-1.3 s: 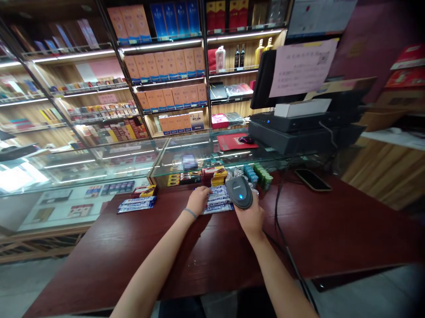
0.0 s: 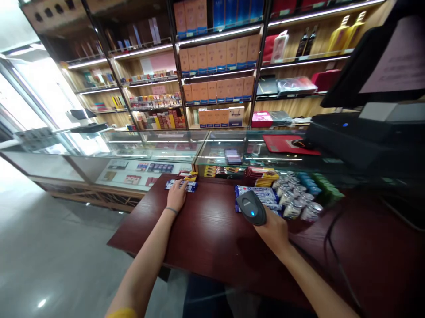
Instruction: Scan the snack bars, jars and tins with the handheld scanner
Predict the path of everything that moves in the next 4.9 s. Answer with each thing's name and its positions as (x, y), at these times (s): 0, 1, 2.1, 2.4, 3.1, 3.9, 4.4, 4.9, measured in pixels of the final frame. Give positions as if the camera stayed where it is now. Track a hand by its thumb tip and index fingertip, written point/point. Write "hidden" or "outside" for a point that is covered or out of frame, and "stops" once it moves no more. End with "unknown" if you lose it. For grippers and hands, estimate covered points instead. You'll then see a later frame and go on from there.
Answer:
gray handheld barcode scanner: (251, 208) (248, 208) (263, 198) (284, 191) (310, 198) (253, 200) (242, 209) (247, 201)
blue and white snack bar: (182, 184) (210, 177) (223, 185) (248, 193) (262, 188) hidden hidden hidden
blue and white snack bar: hidden hidden hidden hidden hidden (181, 186) (183, 187) (208, 193)
left hand: (186, 190)/(189, 181) (210, 183)/(212, 182) (221, 191)/(223, 185) (234, 198)/(238, 192) (253, 189)/(258, 187) (190, 185)/(191, 178) (183, 190)/(184, 187) (210, 190)/(210, 186)
right hand: (257, 214)/(255, 205) (251, 215)/(250, 201) (262, 206)/(268, 197) (279, 199)/(288, 190) (305, 207)/(314, 199) (260, 200)/(257, 194) (249, 214)/(243, 205) (248, 210)/(249, 197)

